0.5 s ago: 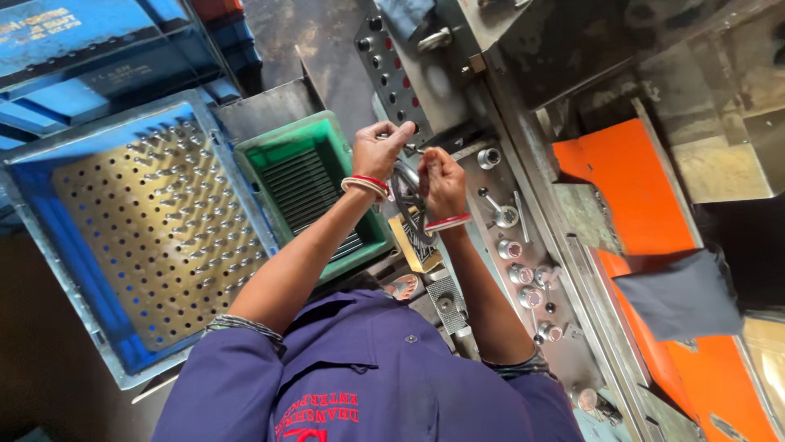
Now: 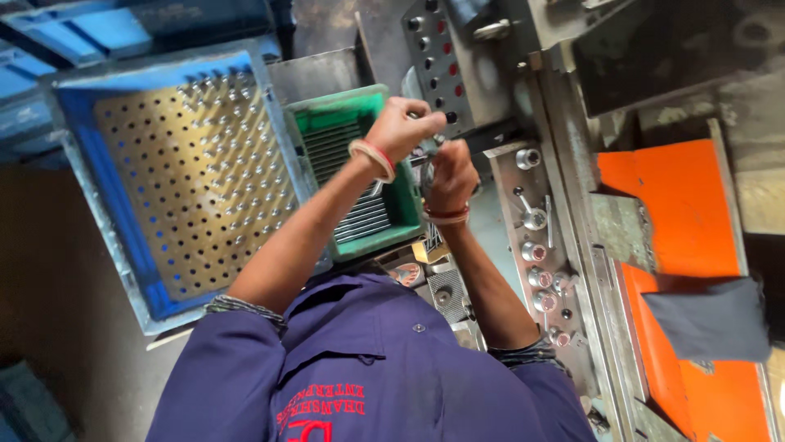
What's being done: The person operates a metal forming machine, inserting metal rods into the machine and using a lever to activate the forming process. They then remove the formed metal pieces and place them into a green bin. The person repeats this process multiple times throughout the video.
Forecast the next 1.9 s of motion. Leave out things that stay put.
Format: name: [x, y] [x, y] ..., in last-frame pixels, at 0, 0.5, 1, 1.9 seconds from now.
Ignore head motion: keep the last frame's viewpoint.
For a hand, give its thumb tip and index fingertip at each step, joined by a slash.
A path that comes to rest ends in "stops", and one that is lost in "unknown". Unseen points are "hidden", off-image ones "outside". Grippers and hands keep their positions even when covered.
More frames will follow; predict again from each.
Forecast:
shiny steel rods: [435, 142] [341, 164] [365, 168] [310, 196]
formed steel pin: [413, 115] [281, 118] hidden hidden
left hand: [438, 122]/[428, 136] [309, 101]/[313, 124] [250, 248]/[253, 248] [278, 170]/[276, 197]
right hand: [449, 144]/[445, 157] [352, 172]/[352, 164] [363, 164]/[352, 152] [332, 209]/[328, 214]

